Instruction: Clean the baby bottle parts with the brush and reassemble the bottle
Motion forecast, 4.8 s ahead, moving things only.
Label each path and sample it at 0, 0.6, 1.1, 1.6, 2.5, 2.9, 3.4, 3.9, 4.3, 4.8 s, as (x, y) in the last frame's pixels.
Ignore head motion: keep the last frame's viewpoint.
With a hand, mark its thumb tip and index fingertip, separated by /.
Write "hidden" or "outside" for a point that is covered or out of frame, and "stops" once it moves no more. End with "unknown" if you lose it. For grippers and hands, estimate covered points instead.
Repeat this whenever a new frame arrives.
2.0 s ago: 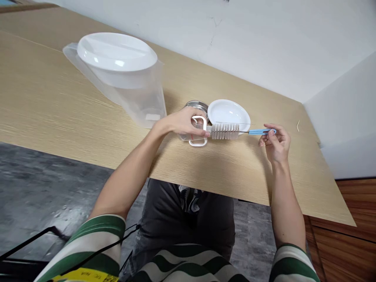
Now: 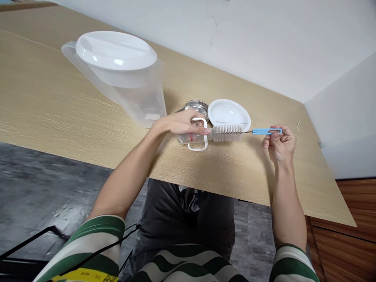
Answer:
right hand: (273, 133)/(271, 129) (276, 132)/(275, 141) (277, 132)/(274, 128) (274, 133)/(268, 131) (271, 130)/(268, 137) (275, 135)/(274, 131) (275, 130)/(272, 136) (279, 134)/(273, 133) (276, 130)/(272, 131) (276, 130)/(273, 140)

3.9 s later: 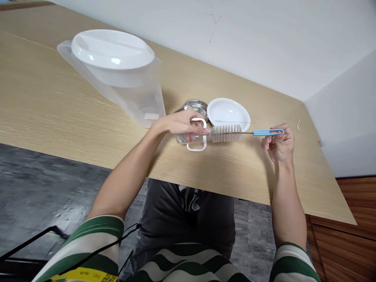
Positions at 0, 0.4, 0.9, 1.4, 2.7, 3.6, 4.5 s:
right hand: (279, 133)/(273, 132) (276, 128)/(272, 130) (276, 129)/(272, 139) (273, 131)/(270, 128) (275, 128)/(271, 137) (270, 132)/(272, 124) (275, 128)/(270, 136)

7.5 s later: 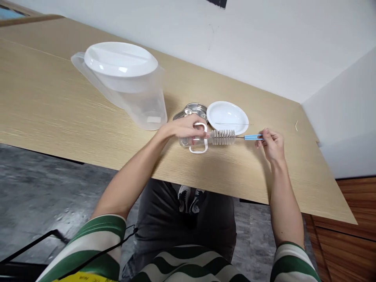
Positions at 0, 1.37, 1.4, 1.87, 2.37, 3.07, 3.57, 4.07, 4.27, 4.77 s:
clear baby bottle with white handles: (194, 139) (196, 142) (196, 142) (186, 132) (194, 127) (196, 122) (196, 119) (216, 104) (226, 110) (223, 109)
bottle brush with blue handle: (234, 137) (234, 142) (234, 141) (259, 133) (276, 109) (265, 110) (264, 118) (272, 118) (268, 119) (267, 118)
left hand: (208, 137)/(205, 135) (211, 141)/(205, 140) (212, 141)/(205, 140) (200, 131)/(197, 129) (204, 125)/(203, 121) (206, 124)/(204, 113) (207, 123)/(206, 111) (219, 113)/(225, 109) (231, 107)/(229, 111) (223, 113)/(229, 110)
right hand: (263, 130)/(258, 137) (248, 135)/(255, 149) (249, 134)/(258, 149) (280, 129)/(284, 146) (285, 125)/(282, 140) (271, 126)/(267, 128) (270, 130)/(268, 132) (273, 131)/(271, 133) (271, 130)/(268, 132) (269, 130)/(267, 131)

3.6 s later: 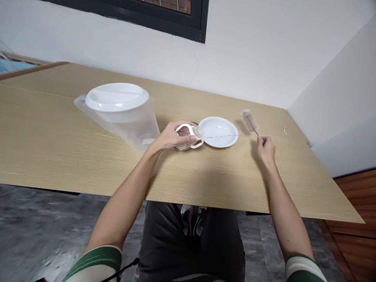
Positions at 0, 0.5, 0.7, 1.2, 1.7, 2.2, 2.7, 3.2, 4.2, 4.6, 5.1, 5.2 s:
clear baby bottle with white handles: (187, 137) (205, 121) (215, 125) (211, 125) (199, 146) (204, 157) stops
bottle brush with blue handle: (253, 127) (260, 126) (256, 127) (256, 127) (244, 134) (241, 143) stops
clear nipple with weighted straw: hidden (181, 140) (181, 140) (181, 140) (181, 140) (181, 140) (181, 140) (181, 140) (186, 120) (199, 128) (203, 143) (204, 144)
left hand: (198, 140)/(196, 129) (209, 129)/(214, 124) (219, 122)/(218, 125) (213, 128)/(218, 125) (202, 151)/(194, 133) (207, 161)/(203, 144) (186, 109)/(183, 121) (181, 130)/(181, 128) (182, 111)/(173, 111) (198, 120)/(189, 120) (205, 145)/(208, 130) (206, 148)/(210, 134)
right hand: (260, 137)/(259, 139) (263, 138)/(262, 139) (261, 137)/(260, 139) (260, 137)/(258, 138) (247, 142)/(248, 144) (250, 143)/(247, 146) (264, 139)/(259, 142) (263, 139)/(258, 142) (262, 139)/(258, 141) stops

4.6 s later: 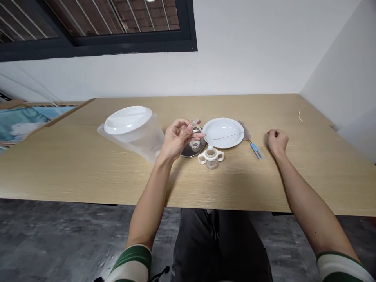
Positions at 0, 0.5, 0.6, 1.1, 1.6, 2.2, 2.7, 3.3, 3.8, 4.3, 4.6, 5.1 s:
clear nipple with weighted straw: (201, 133) (209, 147) (210, 148) (211, 153) stops
white bottle collar ring: (195, 144) (195, 144) (195, 144) (195, 144) (195, 144) (195, 144) (195, 144) (195, 144) (195, 144) (193, 136) stops
left hand: (195, 126)/(189, 127) (208, 149)/(209, 133) (209, 151)/(212, 137) (211, 157)/(216, 148) (191, 124)/(191, 134) (199, 137)/(202, 135) (197, 135)/(197, 136) (192, 142)/(194, 143) (197, 148)/(194, 142) (197, 138)/(193, 134) stops
right hand: (272, 132)/(267, 135) (269, 132)/(265, 136) (270, 132)/(265, 135) (270, 132)/(265, 135) (270, 132)/(265, 135) (269, 133)/(264, 135) (268, 133)/(263, 136) (265, 133)/(261, 136) (263, 133)/(260, 137) stops

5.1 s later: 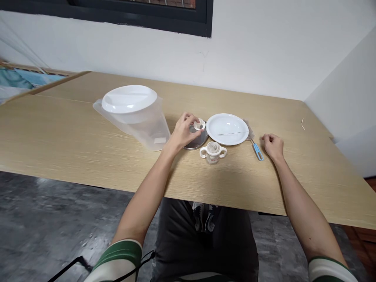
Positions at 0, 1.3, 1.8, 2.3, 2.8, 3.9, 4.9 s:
left hand: (201, 130)/(199, 124) (201, 131)/(199, 121) (205, 129)/(198, 113) (208, 134)/(197, 115) (208, 134)/(198, 115) (208, 134)/(202, 118) (210, 134)/(196, 117)
right hand: (265, 135)/(261, 140) (264, 136)/(260, 141) (270, 123)/(265, 126) (205, 124)/(205, 119) (206, 123)/(206, 119) (211, 130)/(208, 122) (214, 127)/(207, 120)

